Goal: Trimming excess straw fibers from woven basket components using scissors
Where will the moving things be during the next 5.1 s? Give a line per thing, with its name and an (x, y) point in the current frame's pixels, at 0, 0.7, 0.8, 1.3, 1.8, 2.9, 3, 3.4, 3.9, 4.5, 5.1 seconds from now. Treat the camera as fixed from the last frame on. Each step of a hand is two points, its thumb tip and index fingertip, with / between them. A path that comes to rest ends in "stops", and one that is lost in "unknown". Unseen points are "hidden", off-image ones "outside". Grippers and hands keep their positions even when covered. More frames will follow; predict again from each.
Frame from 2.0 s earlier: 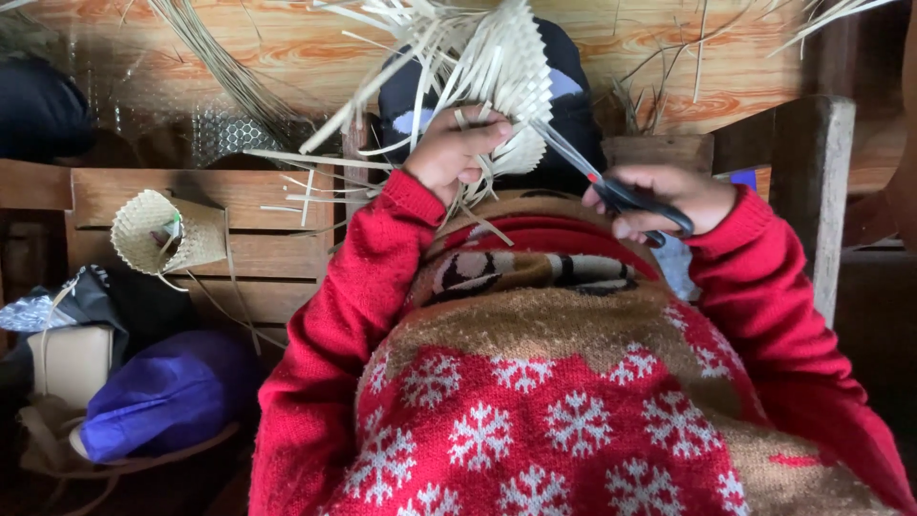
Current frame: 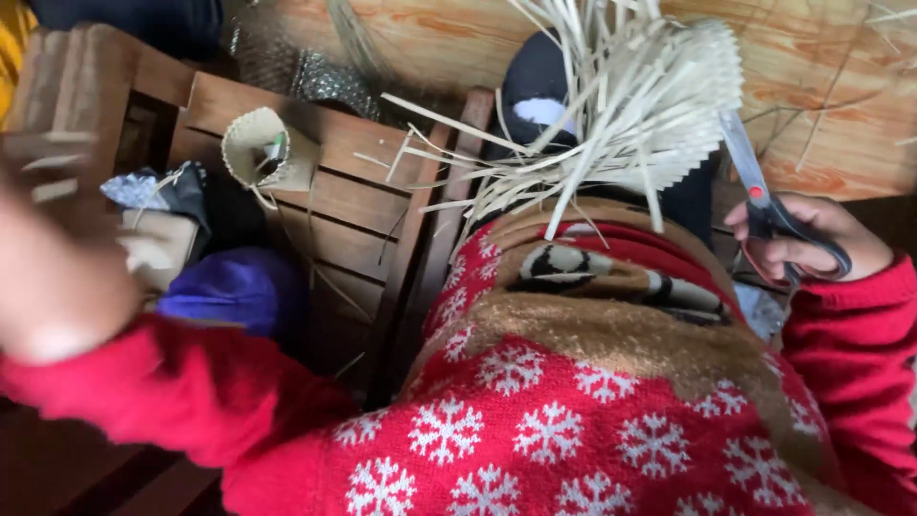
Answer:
black-handled scissors: (758, 201) (795, 198) (813, 170) (737, 132) (718, 122) (697, 191) (690, 185) (687, 180) (702, 193) (707, 158) (739, 210)
woven straw basket with loose fibers: (671, 103) (671, 103) (671, 103) (679, 98) (656, 90) (659, 94) (657, 91) (655, 92) (664, 100) (664, 94) (668, 104)
left hand: (140, 207)/(104, 184) (383, 163)/(369, 132) (376, 143)/(368, 118) (666, 162)/(726, 166) (655, 151)/(645, 153) (655, 153)/(658, 152) (653, 154)/(657, 150) (649, 160)/(653, 150) (642, 150)/(647, 149) (654, 149)/(654, 145) (630, 155)/(633, 159)
right hand: (762, 252)/(733, 222) (778, 244)/(762, 210) (764, 212)/(773, 182) (686, 164)/(724, 127) (672, 162)/(707, 122) (708, 239)/(682, 222) (699, 234)/(676, 217) (707, 219)/(670, 209) (709, 245)/(691, 228) (670, 183)/(686, 156) (736, 262)/(711, 219)

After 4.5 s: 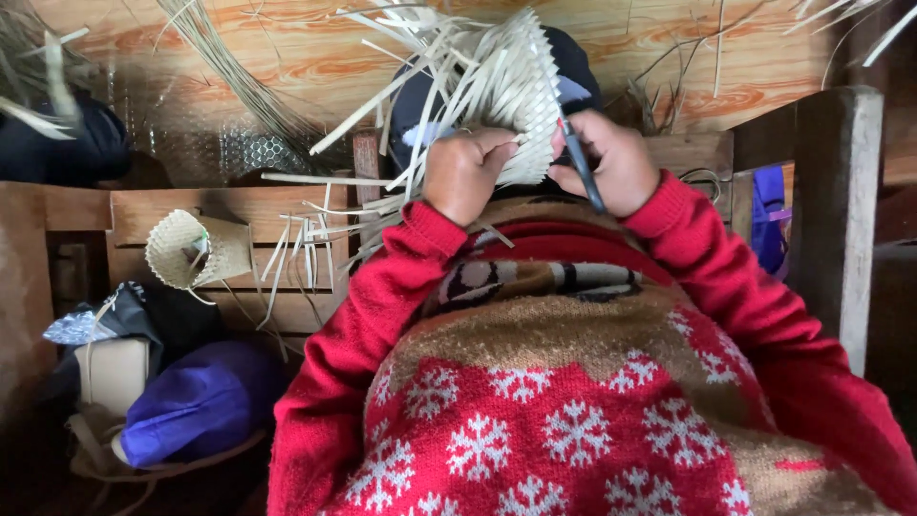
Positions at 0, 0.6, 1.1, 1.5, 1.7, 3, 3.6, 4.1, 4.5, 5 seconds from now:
black-handled scissors: (570, 136) (611, 177) (612, 194) (618, 195) (627, 196) (596, 179) (573, 164) (561, 160) (613, 174) (671, 101)
woven straw basket with loose fibers: (513, 89) (513, 99) (520, 100) (530, 100) (533, 96) (524, 84) (512, 83) (502, 84) (487, 117) (487, 117)
left hand: (521, 143)/(519, 139) (498, 156)/(499, 160) (517, 178)/(516, 181) (512, 165)/(506, 171) (511, 173)/(512, 182) (531, 160)/(522, 160) (526, 159)/(517, 158) (522, 159)/(513, 157) (349, 143)/(330, 153) (215, 270)/(231, 268)
right hand: (548, 169)/(551, 140) (624, 227)/(592, 192) (642, 238)/(605, 216) (648, 234)/(610, 216) (656, 232)/(619, 216) (618, 221)/(592, 203) (599, 200)/(573, 195) (582, 190)/(565, 194) (636, 183)/(616, 200) (643, 161)/(641, 130)

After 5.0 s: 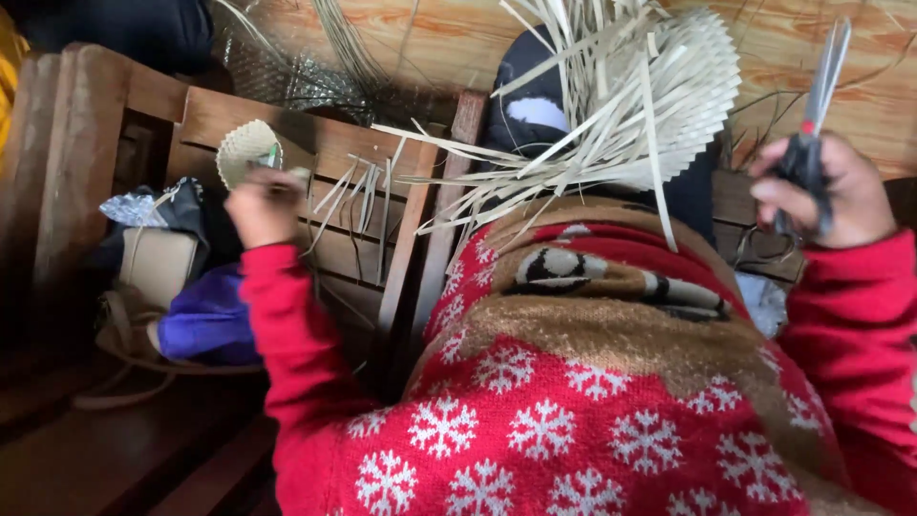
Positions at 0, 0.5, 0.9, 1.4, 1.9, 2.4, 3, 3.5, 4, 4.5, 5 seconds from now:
black-handled scissors: (807, 139) (696, 110) (711, 95) (698, 109) (703, 194) (668, 161) (662, 159) (708, 181) (712, 205) (711, 207) (726, 204)
woven straw basket with loose fibers: (668, 103) (665, 73) (707, 59) (691, 70) (689, 73) (689, 65) (675, 71) (694, 75) (706, 75) (704, 74) (691, 78)
left hand: (281, 188)/(297, 190) (390, 120)/(396, 93) (626, 114)/(630, 112) (630, 127)/(631, 125) (625, 131)/(628, 129) (629, 131)/(628, 123) (624, 132)/(621, 125) (623, 132)/(621, 131) (631, 144)/(653, 134) (634, 130)/(634, 140) (618, 140)/(636, 128)
right hand: (754, 193)/(762, 161) (649, 149)/(673, 124) (659, 148)/(676, 121) (655, 153)/(680, 123) (715, 241)/(680, 213) (681, 195)/(649, 190) (677, 189)/(646, 191) (710, 227)/(694, 220) (721, 253)/(691, 229) (730, 252)/(694, 234) (738, 247)/(713, 240)

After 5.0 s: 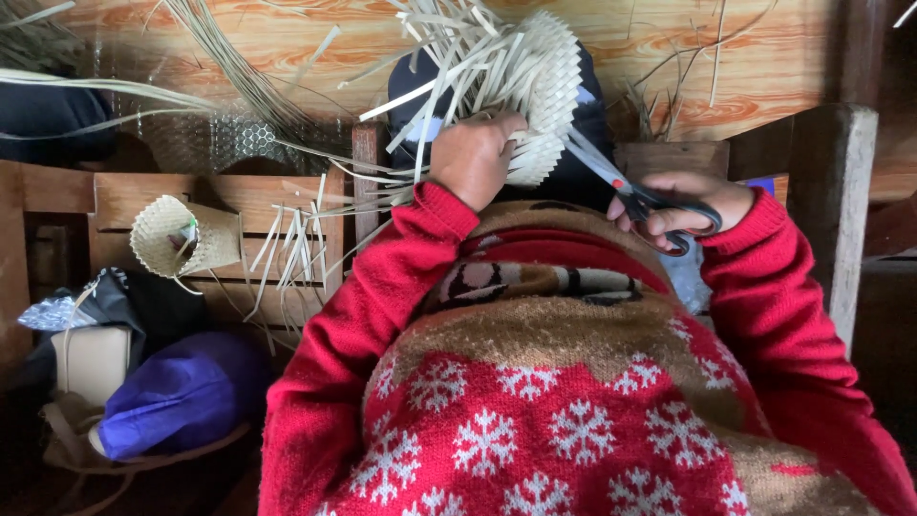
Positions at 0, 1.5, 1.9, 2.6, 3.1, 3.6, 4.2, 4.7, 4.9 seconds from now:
black-handled scissors: (623, 188) (605, 179) (605, 190) (563, 163) (559, 159) (549, 163) (638, 113) (557, 91) (577, 77)
woven straw basket with loose fibers: (533, 92) (509, 88) (509, 90) (505, 86) (513, 86) (511, 90) (549, 97) (507, 93) (525, 83)
left hand: (516, 146)/(529, 131) (505, 120)/(505, 149) (516, 136)/(516, 157) (509, 135)/(517, 155) (516, 146)/(527, 162) (510, 147)/(521, 156) (254, 244)/(236, 234) (384, 159)/(431, 136) (502, 125)/(521, 117)
right hand: (641, 227)/(622, 223) (604, 228)/(591, 199) (626, 236)/(608, 223) (579, 202)/(562, 197) (573, 193)/(561, 194) (565, 196)/(560, 203) (608, 164)/(610, 138) (540, 136)/(550, 93) (552, 127)/(560, 74)

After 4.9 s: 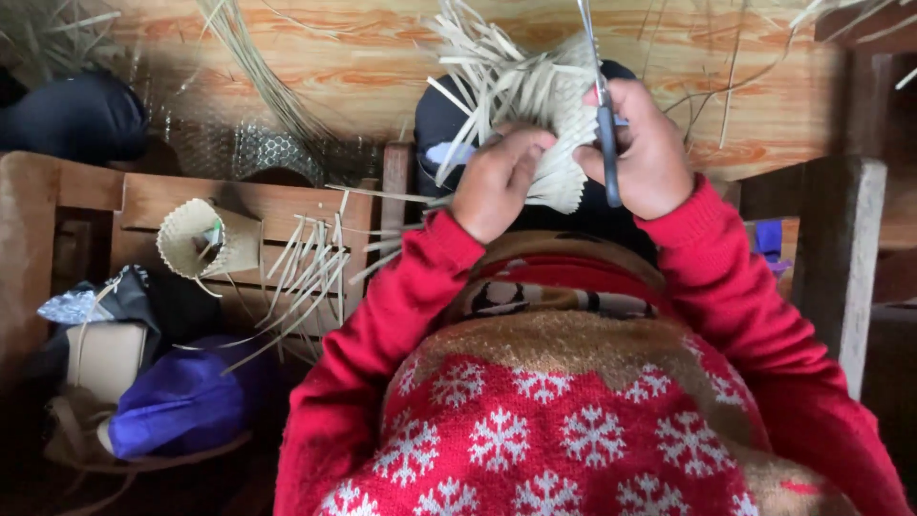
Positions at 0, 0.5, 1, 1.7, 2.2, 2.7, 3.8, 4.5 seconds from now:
black-handled scissors: (603, 109) (574, 148) (611, 202) (583, 189) (574, 182) (571, 183) (614, 233) (621, 236)
woven straw basket with loose fibers: (553, 112) (523, 125) (525, 123) (530, 117) (532, 119) (531, 118) (542, 138) (542, 138)
left hand: (530, 148)/(549, 142) (525, 158)/(518, 169) (525, 157)/(525, 165) (532, 163)/(532, 163) (535, 167)/(534, 165) (533, 168)/(534, 166) (524, 184)/(531, 187) (216, 219)/(216, 235)
right hand: (576, 153)/(587, 106) (559, 194)/(562, 136) (636, 244)/(598, 231) (602, 225)/(579, 225) (588, 212)/(570, 226) (587, 219)/(570, 222) (660, 281)/(613, 266) (681, 281)/(618, 275)

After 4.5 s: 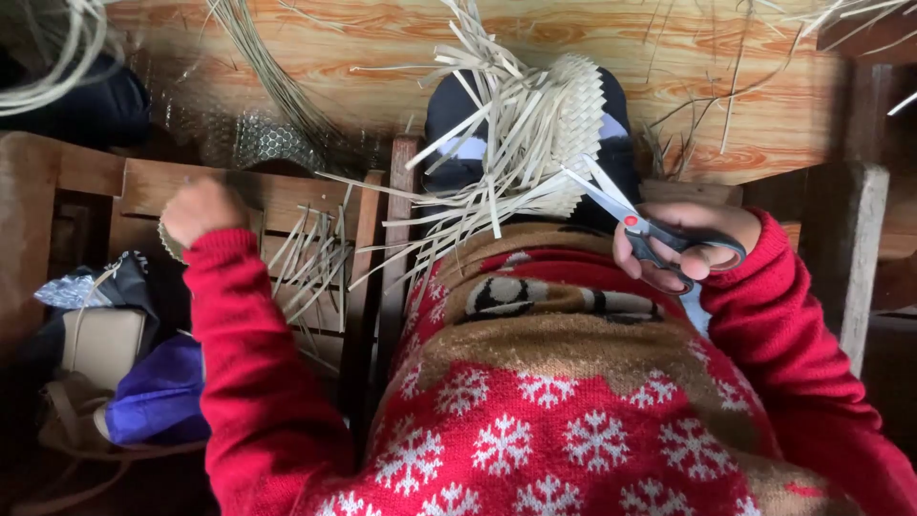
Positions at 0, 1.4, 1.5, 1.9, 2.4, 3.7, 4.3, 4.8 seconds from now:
black-handled scissors: (636, 225) (587, 232) (587, 232) (583, 231) (584, 230) (578, 231) (651, 186) (686, 161)
left hand: (220, 202)/(219, 219) (491, 191)/(505, 187) (490, 193)/(506, 187) (473, 171)/(485, 173) (488, 180)/(501, 176) (360, 115)/(363, 111) (289, 232)/(290, 212) (302, 233)/(290, 210)
right hand: (697, 270)/(630, 266) (632, 284)/(587, 265) (635, 285)/(587, 265) (630, 281)/(583, 264) (628, 278)/(582, 262) (620, 272)/(580, 260) (682, 238)/(628, 216) (654, 212)/(654, 176)

